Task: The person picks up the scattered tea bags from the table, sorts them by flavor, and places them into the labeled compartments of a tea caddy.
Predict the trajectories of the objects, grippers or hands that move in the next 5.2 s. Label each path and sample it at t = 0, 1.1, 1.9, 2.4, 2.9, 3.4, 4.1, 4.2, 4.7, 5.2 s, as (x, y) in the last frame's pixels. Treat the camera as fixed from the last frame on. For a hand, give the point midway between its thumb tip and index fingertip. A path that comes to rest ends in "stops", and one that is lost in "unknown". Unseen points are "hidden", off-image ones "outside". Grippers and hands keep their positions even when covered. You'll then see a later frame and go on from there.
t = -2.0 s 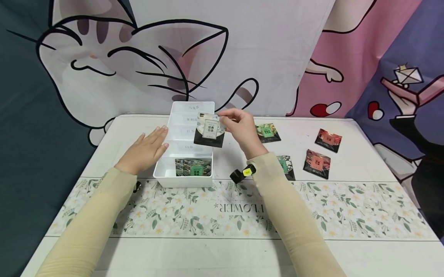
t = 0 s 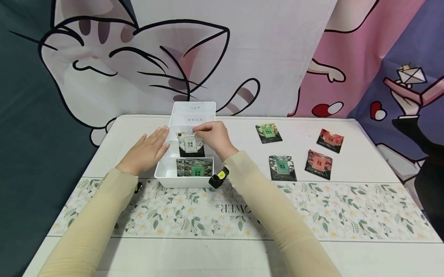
right hand: (193, 132) (194, 140) (197, 139) (199, 139) (200, 137) (207, 135) (225, 137) (228, 138) (242, 144) (250, 147)

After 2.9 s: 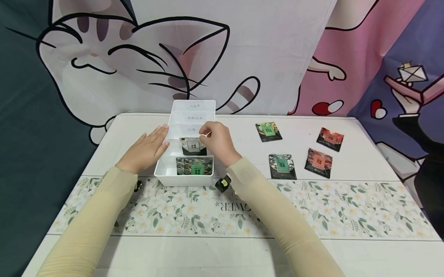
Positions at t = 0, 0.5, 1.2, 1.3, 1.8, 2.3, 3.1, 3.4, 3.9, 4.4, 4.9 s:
right hand: (200, 135) (207, 134) (225, 135) (228, 136) (242, 142) (250, 146) (270, 148) (277, 148) (293, 146) (313, 146) (328, 148)

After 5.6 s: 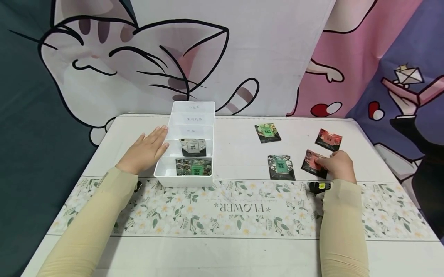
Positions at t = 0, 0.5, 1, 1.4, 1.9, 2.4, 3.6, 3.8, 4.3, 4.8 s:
red and black tea bag: (316, 164) (314, 164) (314, 164) (313, 162) (311, 157) (307, 147) (283, 142) (279, 143) (265, 142) (248, 134)
right hand: (327, 159) (322, 164) (325, 159) (322, 153) (319, 147) (318, 139) (295, 132) (290, 133) (277, 132) (259, 123)

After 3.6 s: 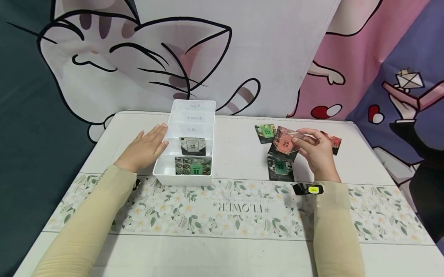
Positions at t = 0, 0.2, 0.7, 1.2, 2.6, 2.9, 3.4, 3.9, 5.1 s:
red and black tea bag: (285, 144) (281, 144) (268, 143) (250, 134) (216, 115) (209, 113) (198, 118) (196, 125) (195, 129)
right hand: (295, 133) (291, 134) (278, 133) (260, 124) (224, 105) (216, 102) (202, 107) (199, 116) (197, 123)

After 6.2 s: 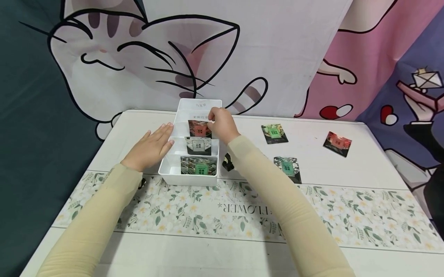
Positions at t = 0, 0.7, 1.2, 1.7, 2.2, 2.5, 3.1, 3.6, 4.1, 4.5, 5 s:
right hand: (208, 122) (219, 119) (234, 122) (259, 118) (282, 117) (297, 120) (325, 123) (339, 127) (344, 132) (348, 137) (347, 143)

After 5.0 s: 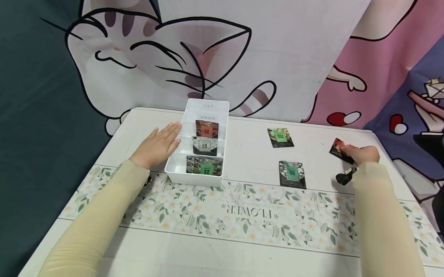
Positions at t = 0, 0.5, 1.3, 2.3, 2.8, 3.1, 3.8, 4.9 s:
red and black tea bag: (343, 151) (342, 150) (337, 149) (319, 141) (312, 137) (311, 136) (306, 129) (291, 127)
right hand: (354, 150) (353, 149) (348, 145) (327, 139) (322, 137) (321, 135) (314, 128) (297, 125)

